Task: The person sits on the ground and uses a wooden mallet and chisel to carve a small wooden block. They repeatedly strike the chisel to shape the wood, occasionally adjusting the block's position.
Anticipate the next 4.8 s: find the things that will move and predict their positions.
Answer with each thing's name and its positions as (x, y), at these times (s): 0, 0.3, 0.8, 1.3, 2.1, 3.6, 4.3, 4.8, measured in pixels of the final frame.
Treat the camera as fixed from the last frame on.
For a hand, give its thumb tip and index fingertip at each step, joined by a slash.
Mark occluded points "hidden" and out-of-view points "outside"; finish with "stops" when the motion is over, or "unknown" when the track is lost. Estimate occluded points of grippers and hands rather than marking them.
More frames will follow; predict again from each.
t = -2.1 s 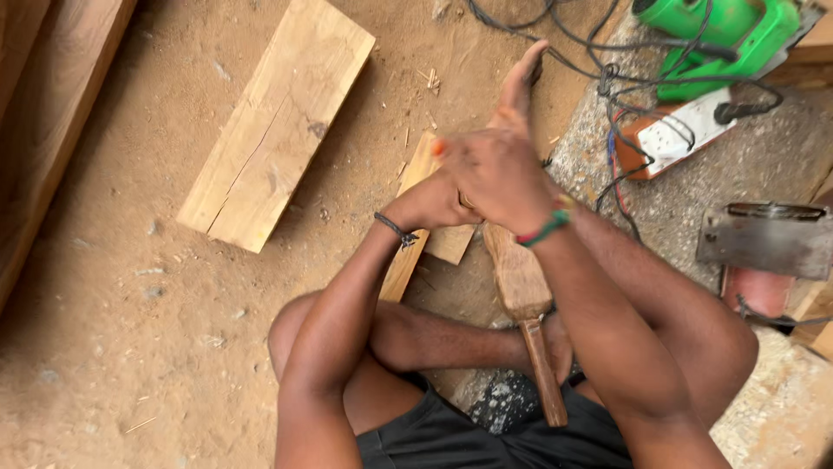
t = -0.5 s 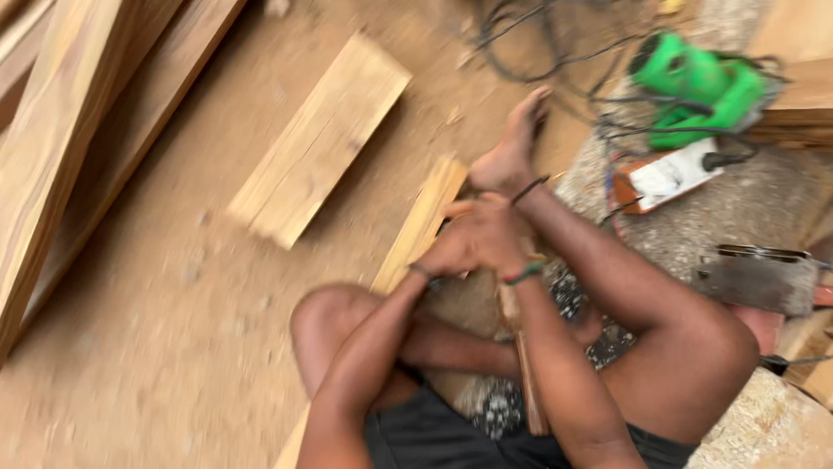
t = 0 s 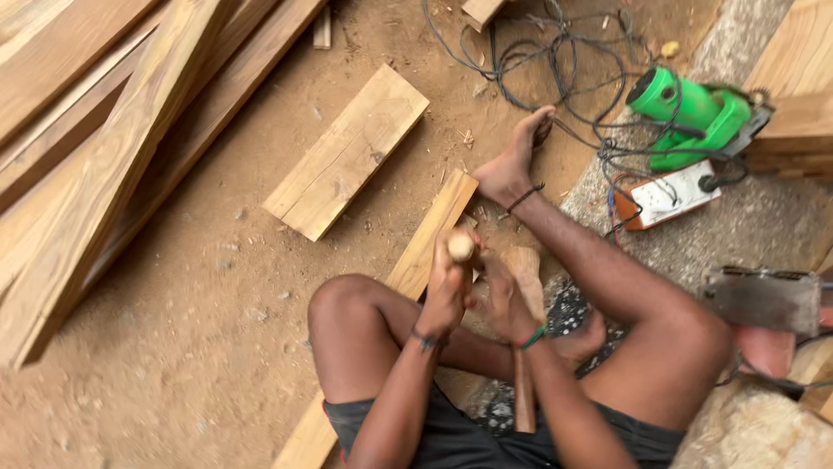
wooden-handled chisel: (461, 254) (477, 302) (510, 283) (534, 291) (571, 317) (503, 264) (499, 270) (472, 255)
long narrow wooden plank: (419, 255) (419, 255) (411, 234) (425, 268) (432, 307) stops
left hand: (450, 269)/(464, 234) (338, 332)/(317, 313) (317, 369)/(305, 356) (313, 396)/(313, 396) (300, 430)/(290, 419) (534, 254)/(522, 249) (529, 272)/(520, 257) (495, 246)/(483, 248)
right hand: (464, 294)/(479, 251) (493, 323)/(481, 327) (498, 310)/(498, 316) (524, 315)/(517, 319) (540, 320)/(536, 314) (482, 162)/(525, 123) (490, 237)/(484, 226) (499, 223)/(486, 210)

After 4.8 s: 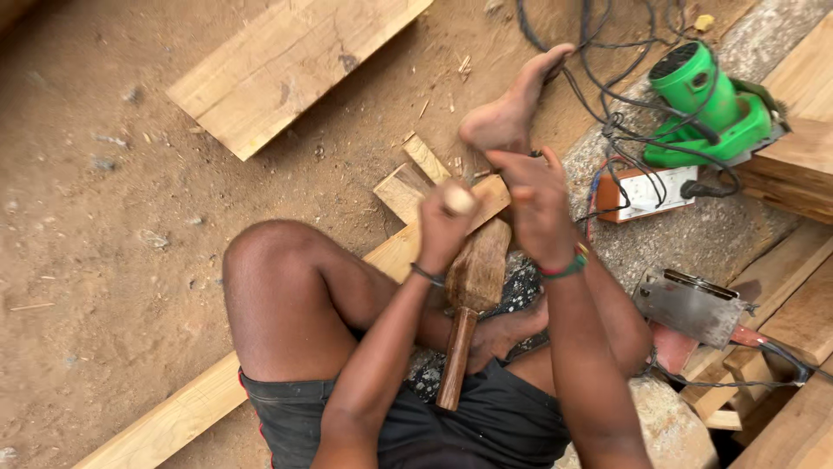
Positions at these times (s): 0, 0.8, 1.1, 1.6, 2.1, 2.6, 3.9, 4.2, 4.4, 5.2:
wooden-handled chisel: (457, 203) (581, 321) (619, 306) (649, 296) (620, 310) (586, 277) (542, 233) (536, 193) (471, 171) (446, 158)
wooden mallet: (475, 287) (475, 287) (475, 287) (475, 287) (475, 287) (475, 287) (475, 287) (475, 287) (475, 287) (474, 262)
long narrow wooden plank: (397, 254) (397, 254) (397, 254) (425, 168) (393, 154) (359, 173) (371, 209) (398, 237) stops
left hand: (485, 197)/(471, 196) (490, 300)/(464, 256) (230, 292)/(192, 277) (250, 319)/(223, 309) (244, 355)/(216, 356) (222, 387)/(193, 376) (217, 405)/(194, 383) (361, 272)/(342, 229) (512, 233)/(513, 170) (470, 171)/(458, 158)
right hand: (514, 183)/(495, 160) (518, 329)/(510, 318) (558, 305)/(542, 296) (582, 303)/(562, 289) (545, 305)/(539, 288) (526, 274)/(517, 272) (485, 229)/(490, 241) (479, 201)/(489, 214) (439, 187)/(453, 192) (438, 306)/(462, 292)

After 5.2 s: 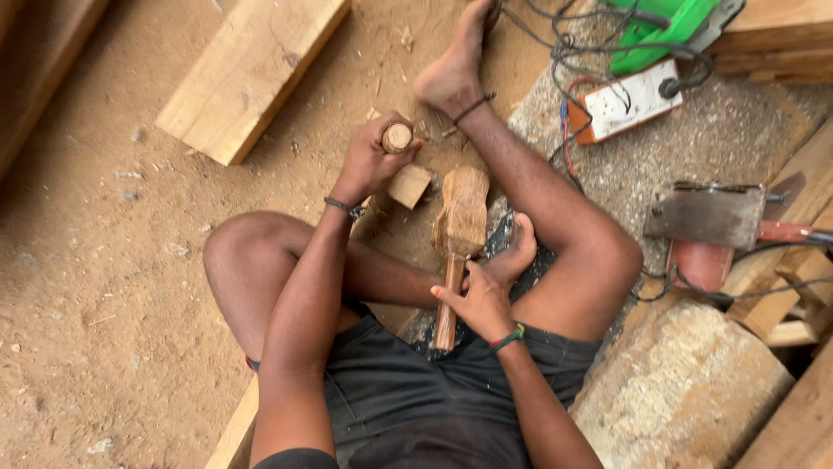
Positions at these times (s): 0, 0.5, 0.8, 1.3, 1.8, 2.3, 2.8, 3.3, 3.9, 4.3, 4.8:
wooden-handled chisel: (397, 138) (396, 151) (379, 142) (373, 145) (375, 150) (377, 148) (384, 151) (381, 151) (355, 150) (345, 129) (370, 124)
wooden mallet: (459, 237) (457, 235) (465, 235) (490, 202) (592, 194) (612, 181) (676, 218) (652, 181) (617, 162) (575, 142) (576, 139)
left hand: (423, 145)/(410, 136) (419, 158)/(404, 150) (407, 149)/(391, 143) (403, 153)/(389, 148) (405, 157)/(392, 149) (407, 156)/(391, 150) (412, 161)/(397, 150) (411, 163)/(399, 148) (388, 150)/(375, 144) (378, 126)/(365, 124) (398, 127)/(384, 123)
right hand: (436, 289)/(464, 273) (447, 285)/(470, 278) (467, 279)/(463, 272) (496, 291)/(491, 262) (517, 268)/(516, 261) (531, 238)/(538, 245) (637, 205)/(684, 188) (652, 177)/(662, 160) (547, 225)/(553, 231) (538, 219)/(545, 215) (545, 207)/(550, 204)

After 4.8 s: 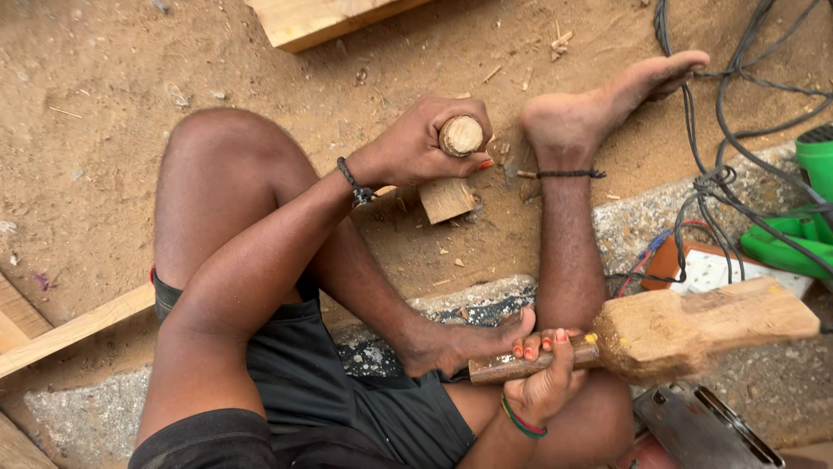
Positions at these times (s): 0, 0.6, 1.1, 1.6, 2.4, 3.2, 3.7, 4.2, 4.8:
wooden-handled chisel: (459, 137) (456, 139) (449, 138) (456, 136) (457, 135) (456, 138) (464, 158) (436, 107) (482, 135)
wooden mallet: (657, 336) (652, 333) (653, 320) (639, 298) (641, 289) (760, 406) (559, 220) (736, 442) (649, 373)
left hand: (487, 167)/(475, 147) (483, 167)/(470, 149) (471, 171)/(463, 148) (479, 170)/(471, 144) (482, 170)/(472, 146) (478, 171)/(478, 141) (483, 154)/(494, 131) (461, 139)/(449, 124) (508, 159)/(497, 142)
right hand: (561, 336)/(567, 336) (549, 326)/(557, 331) (551, 311)/(557, 319) (540, 302)/(543, 311) (541, 298)/(545, 307) (635, 340)/(668, 343) (544, 270)/(580, 262) (597, 401)/(581, 423) (548, 365)/(594, 386)

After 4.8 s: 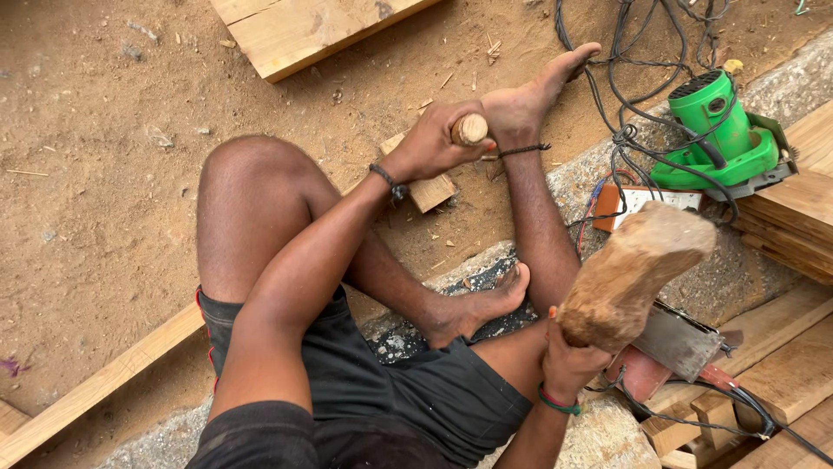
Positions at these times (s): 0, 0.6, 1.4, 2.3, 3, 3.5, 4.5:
wooden-handled chisel: (469, 130) (463, 131) (462, 121) (457, 128) (458, 137) (436, 55) hidden
wooden mallet: (625, 287) (625, 277) (628, 264) (590, 249) (612, 213) (654, 247) (491, 215)
long narrow wooden plank: (169, 335) (169, 335) (169, 335) (169, 335) (169, 335) (169, 335) (88, 416)
left hand: (493, 145)/(481, 134) (484, 150)/(480, 137) (482, 141)/(473, 128) (479, 151)/(472, 127) (475, 158)/(469, 137) (468, 53)/(452, 50) (56, 403)/(50, 391)
right hand: (551, 306)/(587, 312) (554, 301)/(580, 304) (555, 293)/(566, 309) (536, 286)/(571, 286) (541, 233)/(556, 228) (556, 271)/(560, 283) (472, 243)/(478, 251)

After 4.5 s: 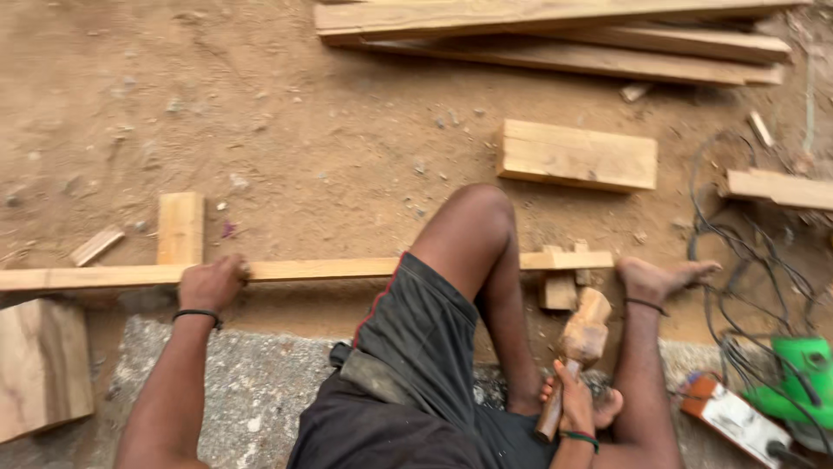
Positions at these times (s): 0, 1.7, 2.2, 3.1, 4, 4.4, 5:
wooden-handled chisel: hidden hidden (547, 214) (554, 235) (544, 254) (532, 249) (555, 267)
wooden mallet: (582, 345) (615, 409) outside (610, 456) (609, 453) (606, 453) (614, 452)
long narrow wooden plank: (306, 270) (592, 290) stops
right hand: (557, 358)/(555, 370) (543, 432)/(549, 417) outside (548, 450)/(546, 453) (548, 447)/(545, 448) stops

